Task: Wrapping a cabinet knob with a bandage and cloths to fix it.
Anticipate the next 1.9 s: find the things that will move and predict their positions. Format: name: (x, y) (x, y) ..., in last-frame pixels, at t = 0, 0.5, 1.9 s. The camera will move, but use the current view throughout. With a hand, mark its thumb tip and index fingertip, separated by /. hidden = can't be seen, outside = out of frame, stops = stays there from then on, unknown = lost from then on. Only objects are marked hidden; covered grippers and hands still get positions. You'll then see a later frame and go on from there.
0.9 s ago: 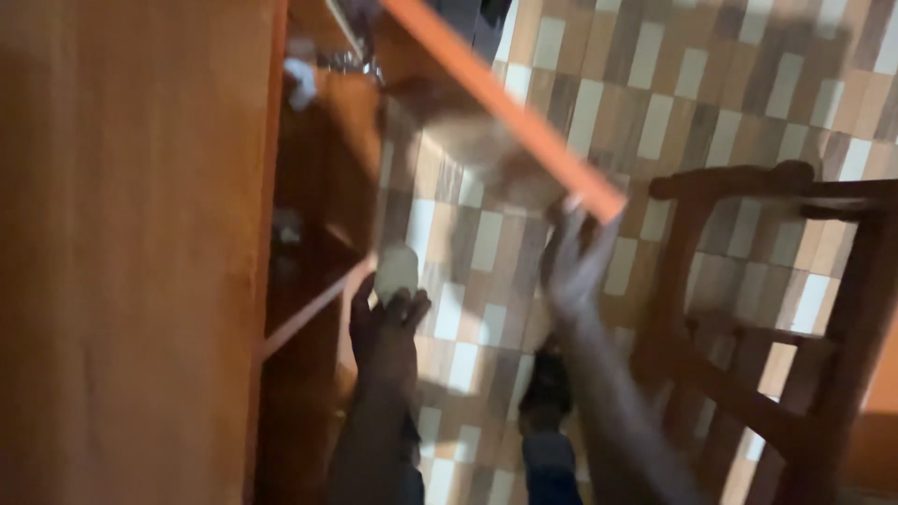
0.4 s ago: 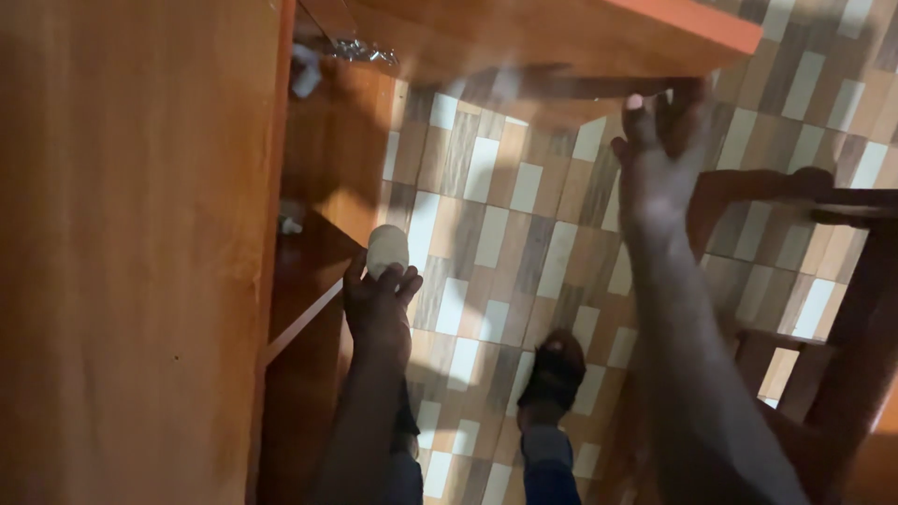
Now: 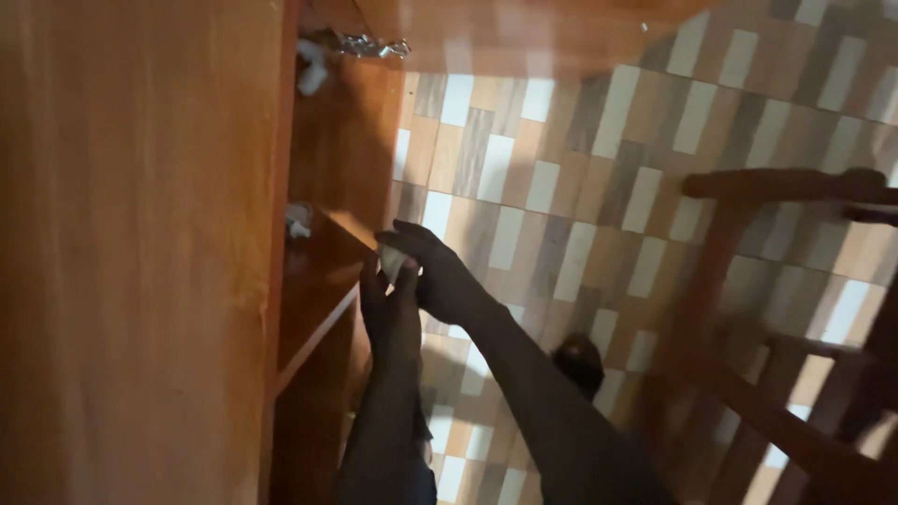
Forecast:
wooden cabinet door: (526, 31) (526, 31) (381, 106)
beige bandage roll: (394, 261) (326, 223) hidden
left hand: (409, 264)/(379, 250) (356, 251)/(333, 238) (251, 439)/(258, 418)
right hand: (402, 256)/(393, 225) (337, 238)/(338, 211) (377, 325)/(393, 312)

